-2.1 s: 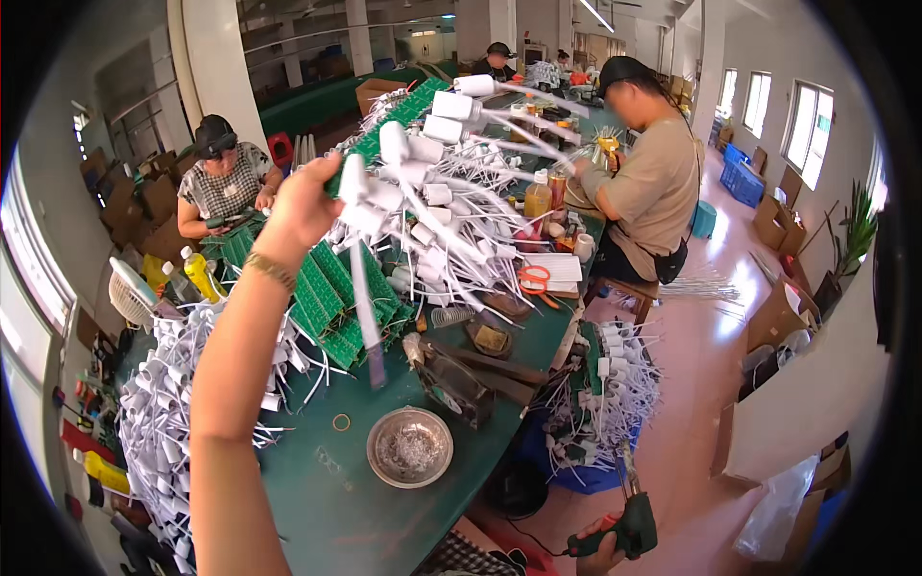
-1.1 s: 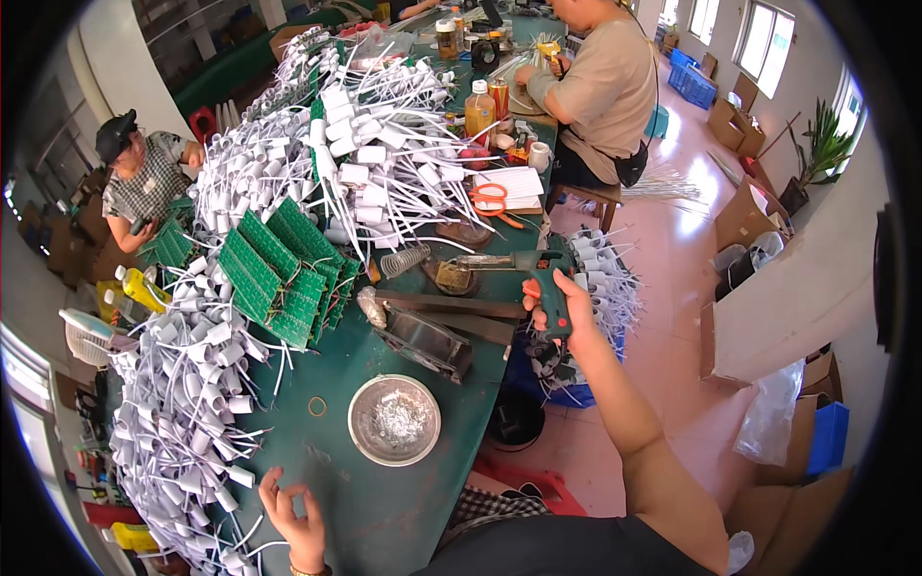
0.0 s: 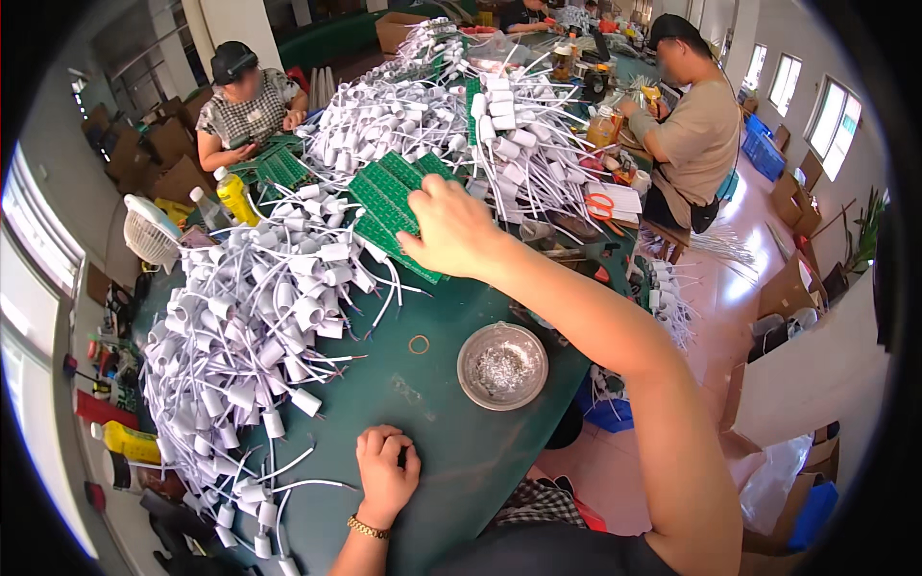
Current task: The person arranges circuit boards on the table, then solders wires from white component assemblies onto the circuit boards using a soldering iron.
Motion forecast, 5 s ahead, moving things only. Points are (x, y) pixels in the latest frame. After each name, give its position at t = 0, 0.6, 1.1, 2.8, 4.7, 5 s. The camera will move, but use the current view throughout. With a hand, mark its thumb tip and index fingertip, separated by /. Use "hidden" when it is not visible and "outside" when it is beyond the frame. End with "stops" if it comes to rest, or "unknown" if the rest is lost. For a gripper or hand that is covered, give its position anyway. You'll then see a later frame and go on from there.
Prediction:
narrow green circuit board strip: hidden (308, 350) (302, 426) (415, 324) stops
narrow green circuit board strip: hidden (286, 383) (267, 452) (408, 459) hidden (391, 514)
green circuit board panel: hidden (347, 233) (347, 233) (382, 225) (332, 404) (339, 415)
left hand: (411, 451)/(409, 443) (327, 427)/(326, 401) (272, 441)/(283, 415) (428, 458)/(398, 423) (259, 445)/(259, 427) (262, 454)/(239, 430)
right hand: (410, 239)/(427, 211) (350, 409)/(342, 318) (313, 452)/(306, 419) (402, 245)/(417, 180) (346, 449)/(345, 415) (347, 424)/(340, 404)

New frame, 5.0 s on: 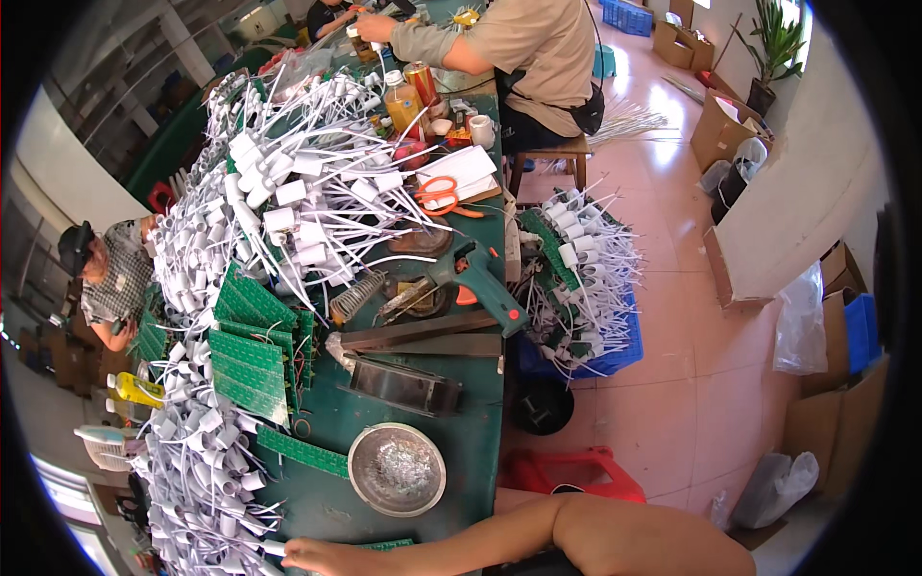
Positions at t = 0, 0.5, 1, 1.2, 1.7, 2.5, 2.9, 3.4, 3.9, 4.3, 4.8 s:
green circuit board panel: (249, 373) (249, 373) (249, 373) (249, 373) (249, 373) (249, 373) (237, 366) outside outside outside outside
left hand: outside outside/(287, 569) (289, 575)/(292, 554) (344, 569)/outside outside outside outside/(401, 556) outside/(256, 555) (306, 574)/(292, 567) outside outside
right hand: (302, 571)/(288, 557) outside (322, 560)/(320, 535) (346, 527)/(340, 507) outside/(370, 547) (281, 440)/(241, 384) (274, 396)/(231, 322) outside/(242, 553) (314, 564)/(305, 546) (362, 566)/(349, 549) outside/(313, 572)

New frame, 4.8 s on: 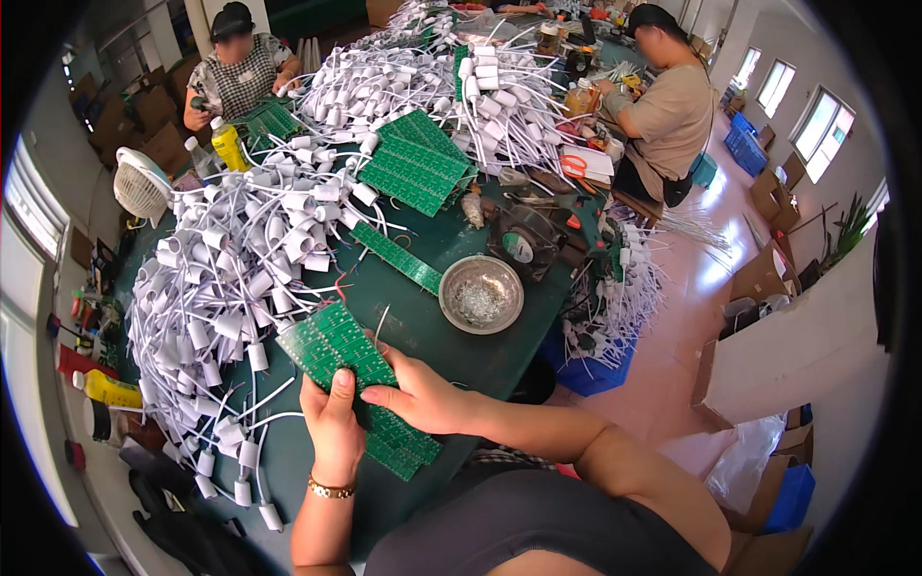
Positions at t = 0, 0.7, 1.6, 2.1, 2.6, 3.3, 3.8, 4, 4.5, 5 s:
green circuit board panel: (343, 360) (351, 426) (376, 364) stops
green circuit board panel: (412, 174) (412, 174) (401, 171) (378, 415) (318, 402) (234, 437) (322, 450) (323, 464) (326, 466) (317, 463)
left hand: (354, 372)/(358, 342) (311, 417)/(328, 391) (417, 428)/(390, 367) (314, 387)/(358, 359) (298, 400)/(286, 370) (179, 408)/(191, 374) (301, 464)/(306, 406) (309, 474)/(319, 426) (323, 467)/(301, 451) (325, 461)/(267, 435)
right hand: (365, 391)/(355, 342) (354, 428)/(366, 409) (415, 211)/(421, 143) (448, 395)/(368, 414) (331, 393)/(317, 365) (362, 394)/(377, 377) (353, 474)/(345, 443) (348, 481)/(333, 446) (347, 486)/(343, 460) (355, 467)/(333, 422)

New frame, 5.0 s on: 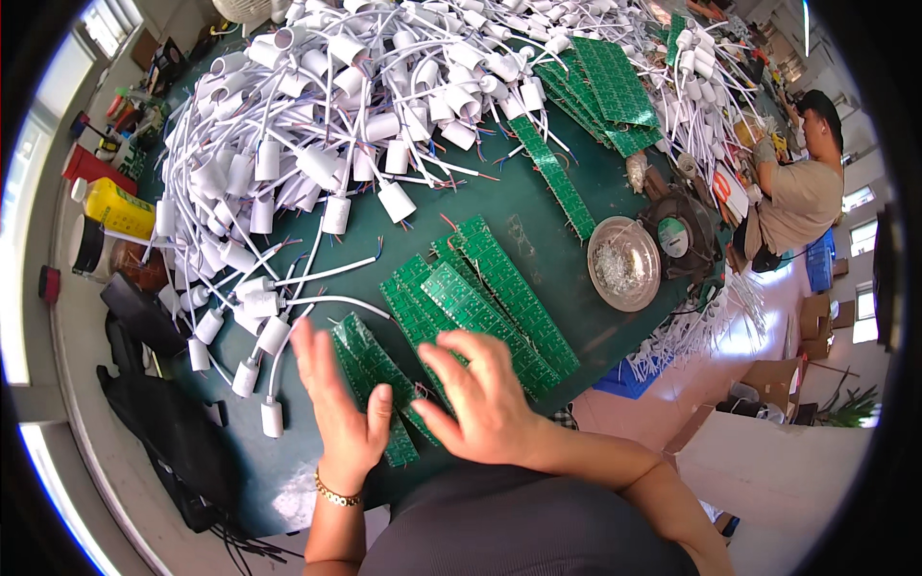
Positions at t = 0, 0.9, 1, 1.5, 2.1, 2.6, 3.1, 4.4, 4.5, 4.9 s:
green circuit board panel: (377, 386) (397, 380) (387, 380) (386, 371) (383, 376) (383, 376) (392, 378) (430, 376) stops
left hand: (385, 384)/(323, 331) (447, 398)/(398, 320) (436, 392)/(386, 319) (454, 426)/(456, 365) (505, 383)/(503, 295) (489, 429)/(476, 323) (406, 451)/(411, 377) (455, 425)/(461, 365) (458, 422)/(460, 361) (426, 380)/(409, 324)
right hand: (423, 404)/(429, 345) (537, 323)/(551, 286) (492, 348)/(501, 312) (456, 357)/(460, 308) (499, 329)/(513, 275) (499, 323)/(539, 262) (514, 324)/(525, 255) (435, 301)/(441, 262) (436, 293)/(440, 248) (534, 190)/(543, 173)

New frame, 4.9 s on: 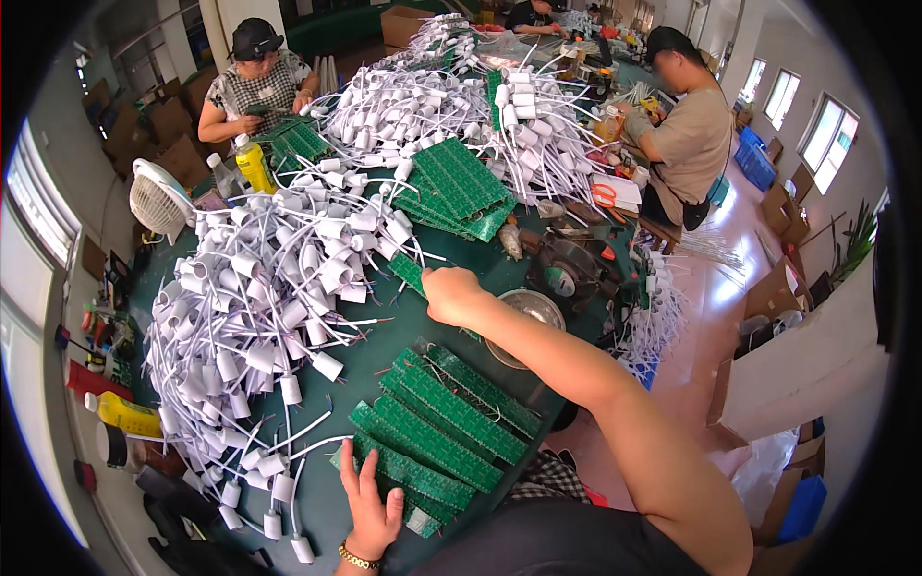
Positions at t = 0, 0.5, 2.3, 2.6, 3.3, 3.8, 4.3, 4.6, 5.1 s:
green soldering gun: (622, 255) hidden (726, 310) (711, 318) (641, 353) (601, 365) (460, 466) (428, 457) (407, 449)
narrow green circuit board strip: (432, 294) (449, 169) hidden hidden hidden hidden hidden hidden hidden
white lamp socket with wire: hidden hidden hidden hidden (242, 429) (275, 482) (336, 485) (329, 477) (324, 475)
left hand: (403, 489)/(372, 453) (412, 490)/(394, 458) (308, 324)/(301, 303) (258, 360)/(256, 335) (257, 428)/(244, 416) (275, 479)/(267, 476) (357, 487)/(352, 483) (346, 480)/(339, 473) (338, 472)/(329, 466)
right hand: (433, 305)/(436, 287) (446, 166)/(452, 151) (701, 328)/(702, 315) (693, 335)/(692, 322) (627, 380)/(620, 355) (592, 399)/(582, 372) (473, 501)/(457, 482) (450, 491)/(434, 460) (447, 484)/(432, 457)

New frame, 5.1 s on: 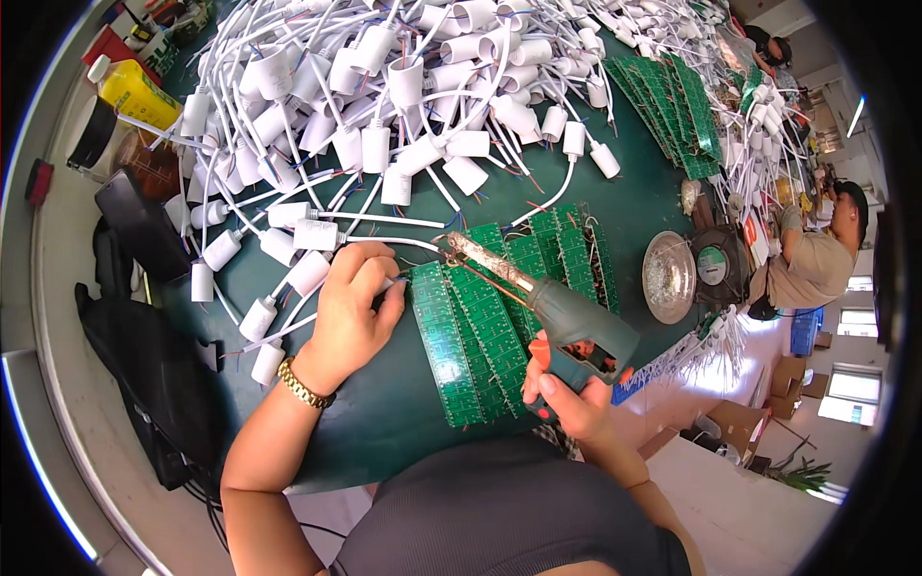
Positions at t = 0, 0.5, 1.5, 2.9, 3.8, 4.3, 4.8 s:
green soldering gun: (581, 328) (551, 363) (541, 364) (544, 369) (581, 330) (576, 322) (578, 317)
right hand: (535, 381)/(534, 337) (513, 399)/(511, 370) (509, 401)/(508, 384) (509, 404)/(508, 390) (533, 394)/(530, 335) (534, 381)/(530, 333) (538, 378)/(533, 331)

